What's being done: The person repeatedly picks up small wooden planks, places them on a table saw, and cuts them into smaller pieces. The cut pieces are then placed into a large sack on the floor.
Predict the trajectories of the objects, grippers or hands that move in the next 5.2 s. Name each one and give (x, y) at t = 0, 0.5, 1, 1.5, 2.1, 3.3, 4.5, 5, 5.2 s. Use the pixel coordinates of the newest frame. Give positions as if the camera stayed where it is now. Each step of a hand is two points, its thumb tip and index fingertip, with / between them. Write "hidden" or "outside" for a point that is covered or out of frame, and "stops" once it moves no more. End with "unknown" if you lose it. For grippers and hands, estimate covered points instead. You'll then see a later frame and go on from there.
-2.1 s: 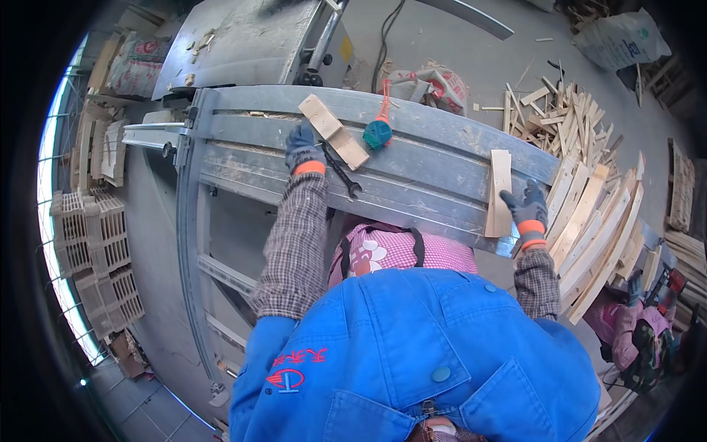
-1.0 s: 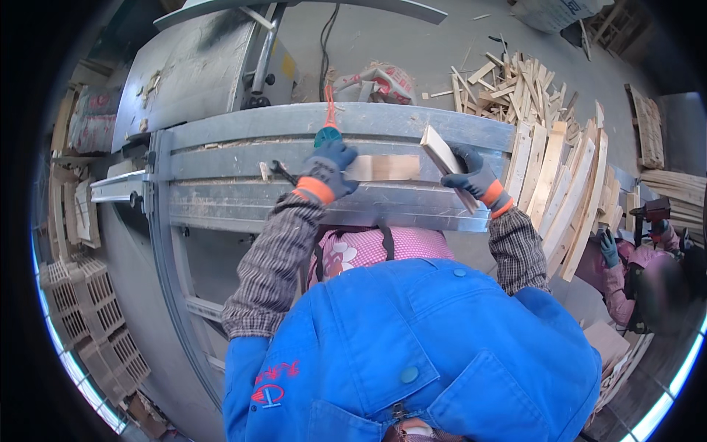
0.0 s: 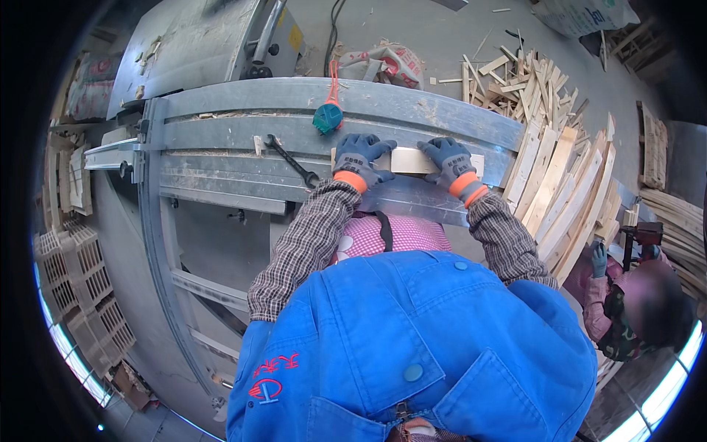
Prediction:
stepped stack of short wooden pieces: (381, 160) (383, 160) (386, 160) (385, 160) (386, 160) (387, 159) (324, 94) (279, 102) (274, 113)
short flat wooden plank: (435, 161) (436, 161) (441, 160) (435, 160) (436, 161) (469, 146) (439, 102) hidden hidden
white and pink woven sack: (379, 66) (379, 66) (379, 66) (379, 66) (379, 66) (379, 66) (379, 66) (379, 66) (373, 82)
left hand: (387, 177)/(393, 145) (391, 175)/(395, 144) (391, 174)/(393, 142) (390, 175)/(391, 143) (395, 173)/(392, 141) (372, 162)/(377, 142) (310, 111)/(288, 79) (283, 113)/(260, 105) (279, 120)/(257, 108)
right hand: (430, 176)/(421, 144) (433, 174)/(421, 143) (436, 173)/(429, 145) (430, 175)/(422, 146) (432, 175)/(422, 145) (468, 163)/(481, 138) (390, 60)/(387, 56) (395, 102)/(396, 102) (394, 130)/(394, 129)

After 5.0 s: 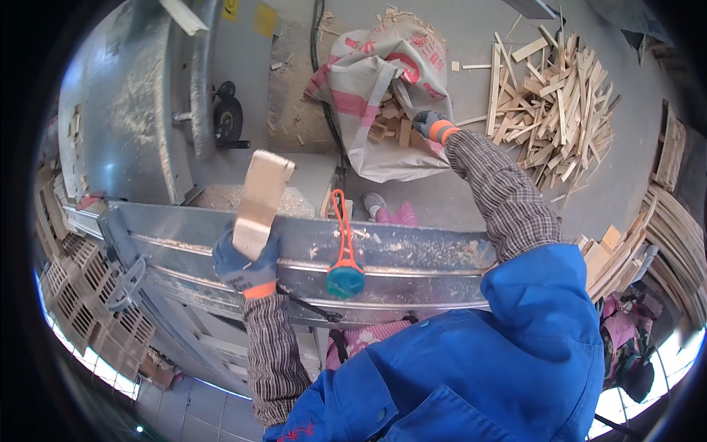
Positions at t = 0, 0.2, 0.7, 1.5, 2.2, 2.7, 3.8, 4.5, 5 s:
stepped stack of short wooden pieces: (260, 203) (259, 220) (244, 253) (233, 260) (225, 262) (224, 270) (224, 285) (219, 290) (220, 292)
white and pink woven sack: (384, 102) (383, 99) (385, 95) (392, 81) (394, 78) (385, 73) (390, 91) (396, 96) (397, 95)
left hand: (273, 234)/(236, 226) (271, 243)/(235, 236) (258, 257)/(222, 251) (250, 267)/(215, 264) (255, 272)/(213, 270) (248, 276)/(208, 274) (247, 281)/(206, 282) (247, 280)/(206, 279) (247, 281)/(205, 277)
right hand: (414, 126)/(414, 122) (408, 146)/(407, 142) (419, 106)/(431, 96) (354, 85)/(354, 82) (366, 83)/(368, 80) (347, 39)/(350, 33) (416, 96)/(422, 91) (436, 121)/(445, 113) (436, 112)/(446, 101)

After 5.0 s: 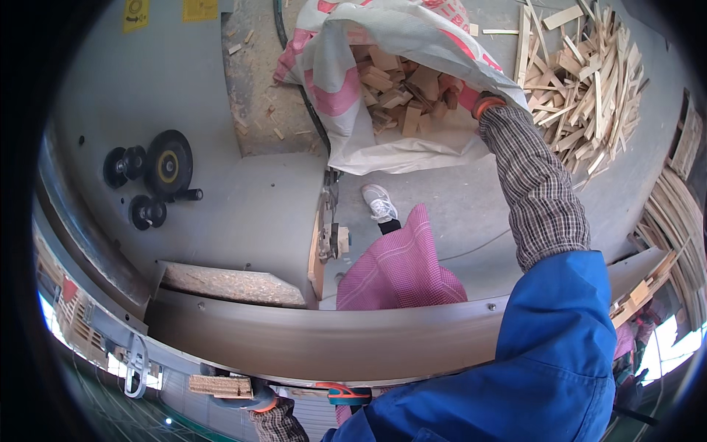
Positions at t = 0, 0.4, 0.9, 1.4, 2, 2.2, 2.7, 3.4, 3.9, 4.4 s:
stepped stack of short wooden pieces: (222, 387) (222, 379) (230, 351) (228, 329) (237, 337) (237, 339) (239, 345) (245, 358) (245, 358) (249, 362)
white and pink woven sack: (400, 84) (393, 86) (403, 67) (469, 171) (385, 60) (422, 27) (396, 25) (384, 61) (367, 68) (354, 70)
left hand: (245, 371)/(202, 370) (242, 369)/(205, 373) (243, 356)/(210, 354) (253, 343)/(213, 348) (254, 351)/(214, 353) (252, 348)/(214, 352) (249, 351)/(212, 356) (256, 353)/(215, 357) (257, 353)/(213, 359) (262, 359)/(214, 365)
right hand: (452, 95)/(465, 79) (420, 162)/(429, 138) (453, 152)/(447, 150) (527, 327)/(517, 311) (454, 91)/(466, 37) (474, 5)/outside (358, 95)/(381, 43) (380, 142)/(366, 126) (371, 107)/(364, 89) (382, 61)/(388, 43)

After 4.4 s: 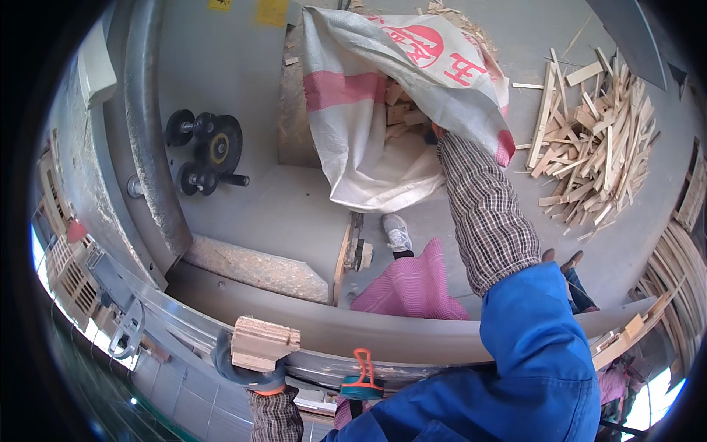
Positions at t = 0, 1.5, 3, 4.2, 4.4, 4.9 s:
stepped stack of short wooden pieces: (263, 344) outside outside (570, 405) (601, 380) (619, 331)
white and pink woven sack: (400, 105) (421, 62) stops
small wooden block: hidden outside outside (560, 425) (587, 398) (610, 344)
left hand: (277, 343)/(226, 339) (335, 432)/outside outside (456, 439)/outside (457, 413)/(469, 422) (445, 392)/(448, 387)
right hand: (425, 101)/(432, 86) outside outside (552, 403)/(570, 399) (579, 382)/(588, 380) (605, 329)/(604, 335)

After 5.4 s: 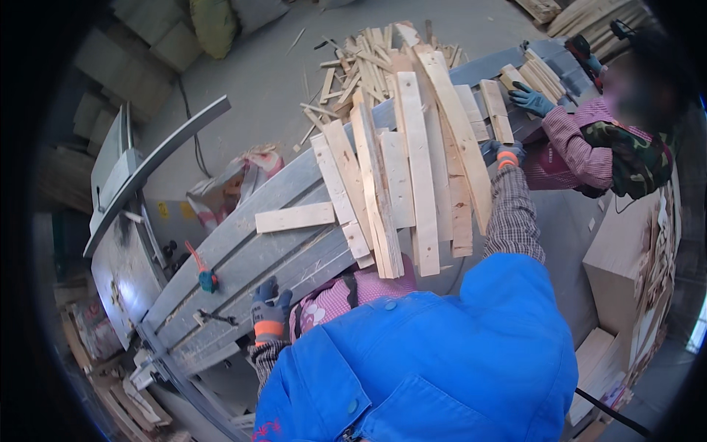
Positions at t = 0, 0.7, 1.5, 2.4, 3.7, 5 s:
long narrow wooden plank: (340, 199) (342, 197) (275, 225) (185, 349) (156, 333) (155, 329)
metal sliding saw table with fence: (271, 245) (271, 245) (271, 245) (271, 245) (213, 322) (198, 329)
left hand: (288, 295)/(273, 279) (359, 243)/(353, 238) (310, 277)/(311, 255) (206, 368)/(203, 371) (177, 342)/(163, 347) (176, 342)/(165, 346)
right hand: (492, 141)/(517, 144) (392, 219)/(394, 199) (330, 230)/(328, 218) (179, 328)/(188, 329) (163, 326)/(169, 313) (160, 321)/(169, 320)

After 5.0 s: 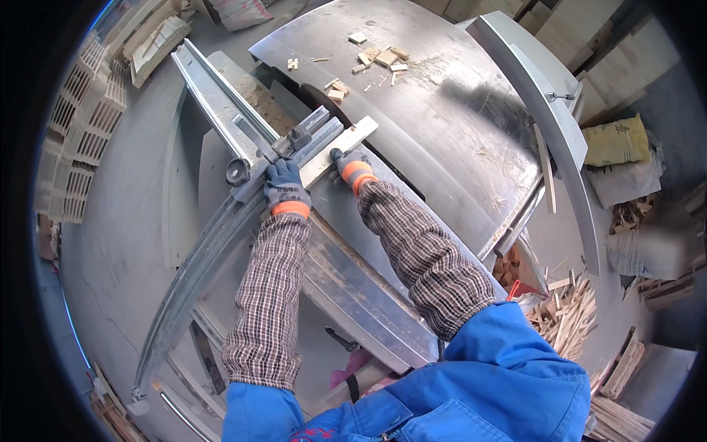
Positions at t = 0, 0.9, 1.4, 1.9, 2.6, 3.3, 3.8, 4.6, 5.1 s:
long narrow wooden plank: (329, 157) (319, 156) (312, 174) (315, 177) (379, 156) (375, 152) (338, 150) (346, 139) (344, 139)
metal sliding saw table with fence: (353, 254) (358, 251) (365, 263) (365, 263) (365, 263) (365, 263) (365, 263) (372, 251) (375, 239)
metal flip stop: (257, 131) (257, 131) (257, 131) (257, 131) (262, 138) (279, 163) (277, 176) stops
left hand: (301, 192)/(286, 165) (300, 180)/(287, 154) (290, 222)/(259, 213) (289, 217)/(274, 212) (260, 155)/(244, 139) (317, 224)/(313, 217) (349, 194)/(345, 186) (323, 156)/(317, 134) (335, 159)/(318, 126)
right hand: (330, 151)/(333, 168) (331, 147)/(338, 159) (355, 151)/(368, 126) (359, 146)/(368, 130) (401, 197)/(406, 175) (373, 150)/(373, 167) (334, 155)/(340, 161) (342, 146)/(350, 153) (374, 107)/(380, 100)

